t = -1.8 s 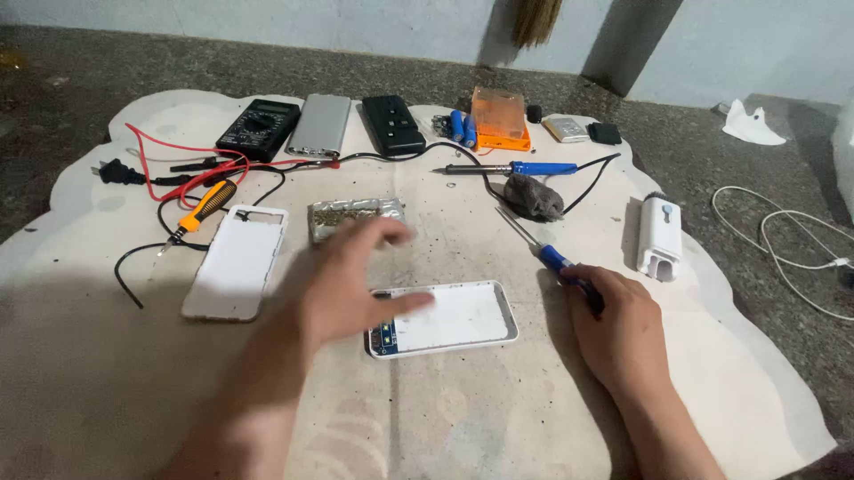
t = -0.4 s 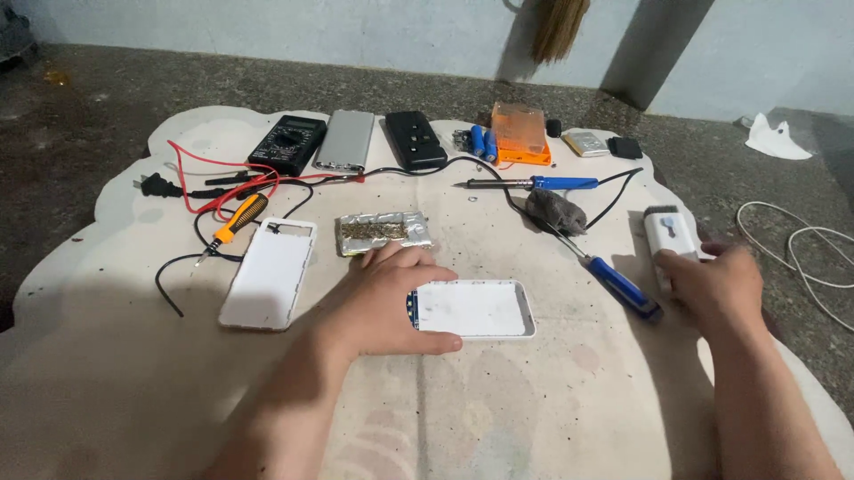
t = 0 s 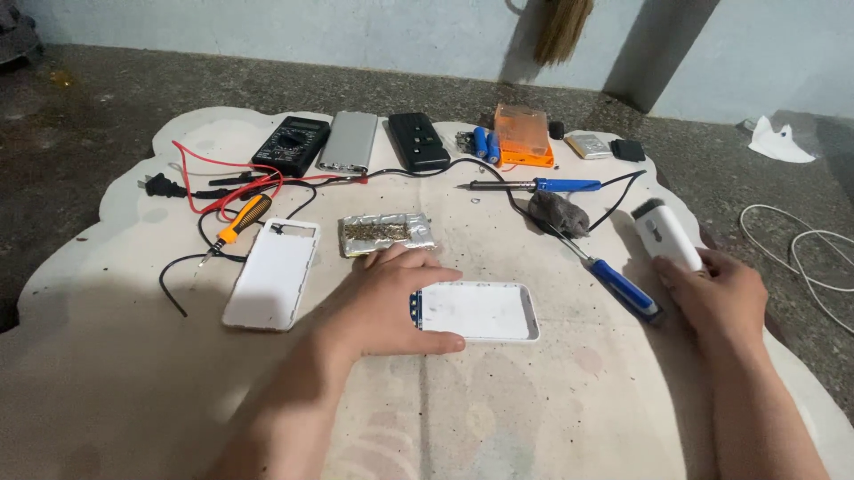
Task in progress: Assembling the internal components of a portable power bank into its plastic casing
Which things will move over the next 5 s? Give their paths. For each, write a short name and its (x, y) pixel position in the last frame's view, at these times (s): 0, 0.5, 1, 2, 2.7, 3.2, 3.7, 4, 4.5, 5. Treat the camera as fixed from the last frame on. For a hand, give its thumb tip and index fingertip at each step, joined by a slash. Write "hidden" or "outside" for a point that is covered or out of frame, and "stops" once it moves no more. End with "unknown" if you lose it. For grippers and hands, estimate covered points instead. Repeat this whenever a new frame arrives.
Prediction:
white cleaning brush with dark stripe: (670, 241) (720, 238) (489, 240) (530, 216) (574, 180) (537, 224) (518, 249) (521, 252) (530, 252) (544, 255)
white casing with blue circuit board: (464, 311) (472, 313) (466, 296) (470, 294) (474, 290) stops
left hand: (458, 348)/(461, 278) (463, 351)/(465, 281) (466, 328)/(441, 266) (464, 329)/(443, 260) (471, 326)/(449, 261) (470, 323)/(441, 264) (466, 324)/(434, 268) (468, 325)/(433, 267) (466, 323)/(435, 263) (464, 322)/(438, 262)
right hand: (663, 263)/(688, 253) (687, 233)/(700, 232) (474, 276)/(465, 237) (524, 224)/(556, 153) (686, 197)/(562, 153) (530, 251)/(526, 227) (510, 286)/(501, 248) (511, 293)/(503, 262) (522, 293)/(503, 254) (529, 294)/(513, 252)

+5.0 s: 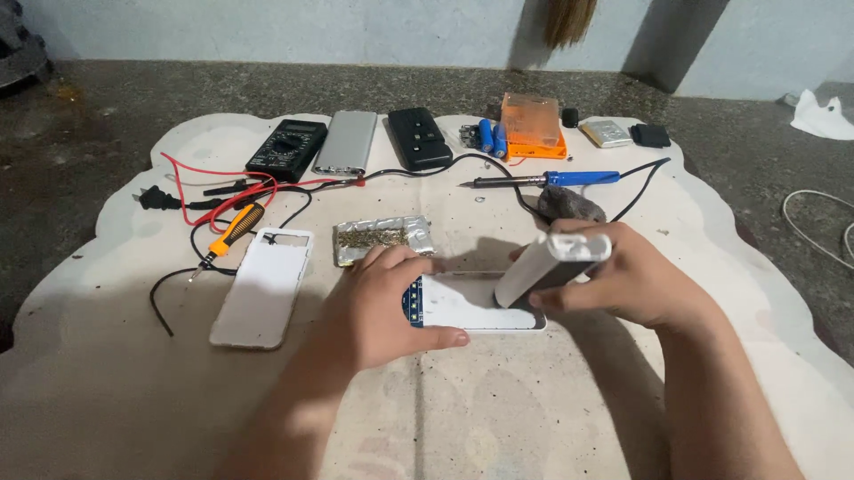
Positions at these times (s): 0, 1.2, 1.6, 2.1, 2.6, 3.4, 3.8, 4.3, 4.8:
white cleaning brush with dark stripe: (548, 268) (536, 266) (532, 263) (520, 270) (519, 273) (501, 272) (495, 272) (491, 272) (484, 280)
right hand: (533, 311)/(515, 262) (522, 305)/(504, 258) (517, 302)/(503, 256) (508, 307)/(492, 262) (507, 316)/(493, 273) (495, 313)/(483, 275) (484, 313)/(471, 271) (475, 304)/(459, 260) (469, 314)/(451, 268)

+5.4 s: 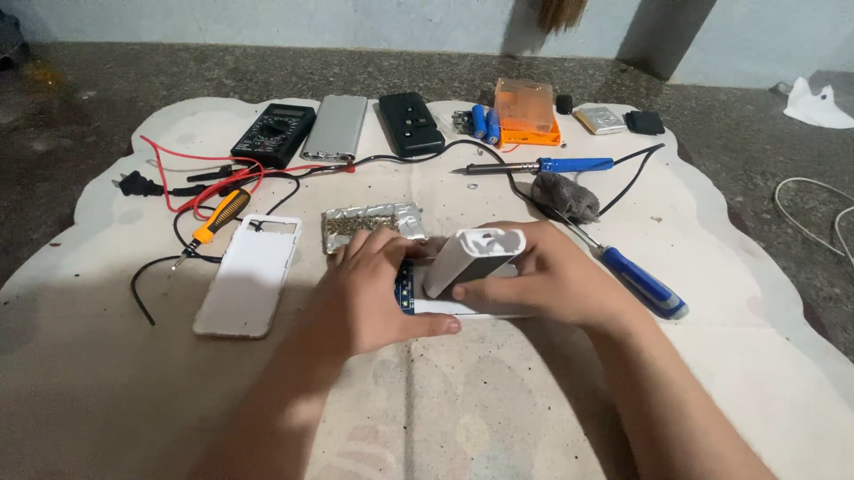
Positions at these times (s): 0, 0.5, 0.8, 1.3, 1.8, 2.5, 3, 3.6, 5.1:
white cleaning brush with dark stripe: (468, 261) (465, 259) (452, 265) (452, 262) (454, 261) (469, 256) (477, 247) (484, 251) (495, 249)
right hand: (455, 296)/(441, 255) (445, 295)/(429, 246) (447, 305)/(437, 270) (437, 303)/(425, 256) (438, 303)/(428, 256) (452, 287)/(440, 240) (461, 283)/(451, 236) (474, 281)/(460, 235) (488, 289)/(477, 261)

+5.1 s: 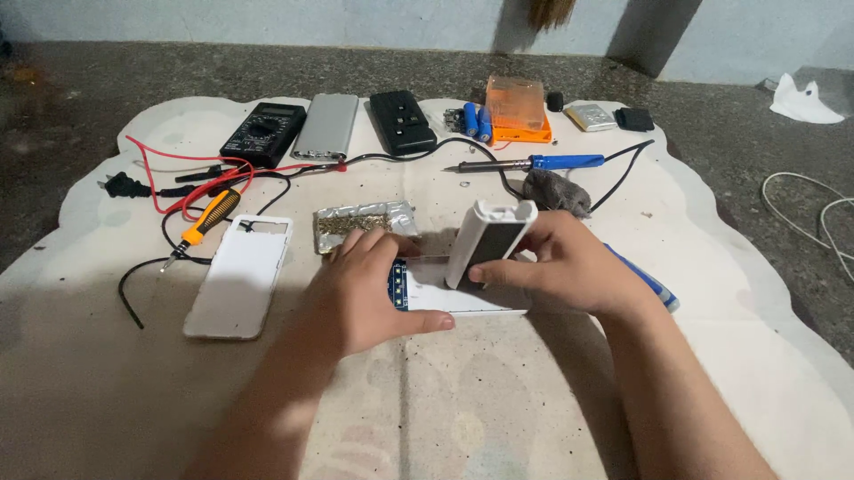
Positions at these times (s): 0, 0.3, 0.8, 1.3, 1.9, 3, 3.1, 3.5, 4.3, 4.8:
white cleaning brush with dark stripe: (487, 245) (494, 233) (497, 240) (501, 238) (504, 242) (509, 233) (509, 233) (516, 235) (524, 239) (524, 234)
right hand: (480, 286)/(470, 258) (475, 261)/(471, 224) (486, 277)/(478, 250) (485, 273)/(474, 239) (494, 283)/(484, 249) (494, 266)/(486, 233) (494, 267)/(485, 235) (498, 264)/(484, 228) (520, 282)/(512, 256) (510, 271)/(503, 240)

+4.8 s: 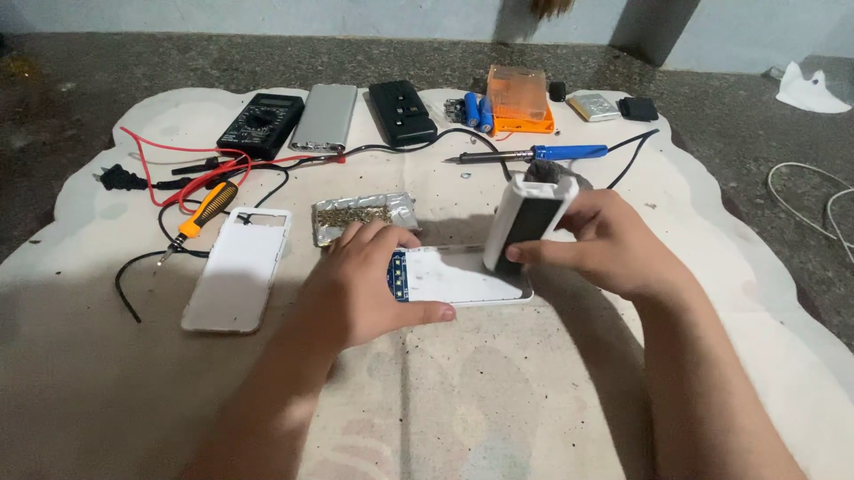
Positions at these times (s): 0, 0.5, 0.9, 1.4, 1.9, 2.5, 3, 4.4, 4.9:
white cleaning brush with dark stripe: (526, 225) (500, 233) (487, 239) (518, 215) (517, 240) (531, 256) (536, 230) (494, 241) (501, 235)
white casing with blue circuit board: (454, 276) (454, 277) (454, 279) (456, 287) (481, 307) (452, 311) (455, 323) (455, 306) (456, 293)
left hand: (446, 323)/(413, 250) (446, 320)/(407, 248) (449, 320)/(409, 253) (445, 331)/(420, 254) (440, 322)/(411, 244) (420, 285)/(430, 265) (418, 301)/(419, 291) (443, 367)/(419, 283) (449, 337)/(426, 268)
right hand: (512, 263)/(505, 232) (484, 273)/(475, 228) (467, 276)/(456, 230) (500, 220)/(497, 223) (506, 245)/(498, 253) (524, 241)/(519, 269) (515, 208)/(505, 240) (480, 282)/(462, 233) (487, 274)/(473, 225)

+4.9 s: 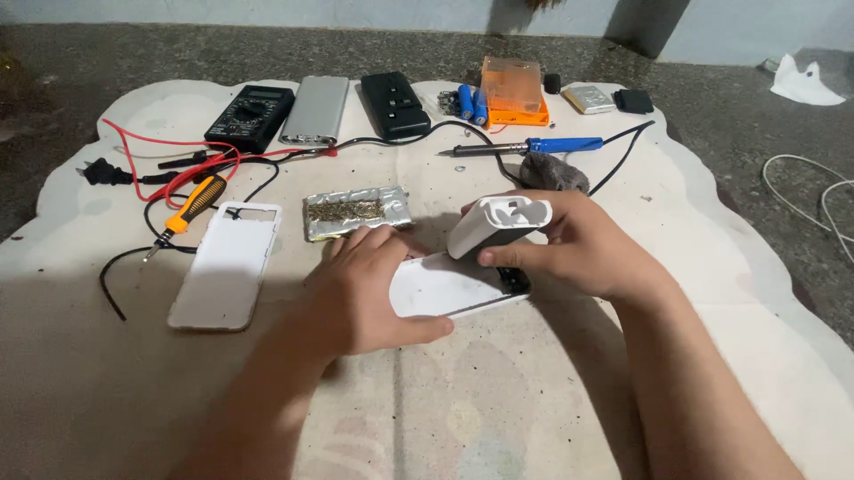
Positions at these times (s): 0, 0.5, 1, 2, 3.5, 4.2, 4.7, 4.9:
right hand: (481, 267)/(467, 217) (488, 262)/(475, 228) (483, 268)/(468, 226) (500, 264)/(487, 238) (484, 267)/(471, 237) (496, 268)/(484, 244) (495, 268)/(483, 239) (482, 258)/(473, 226)

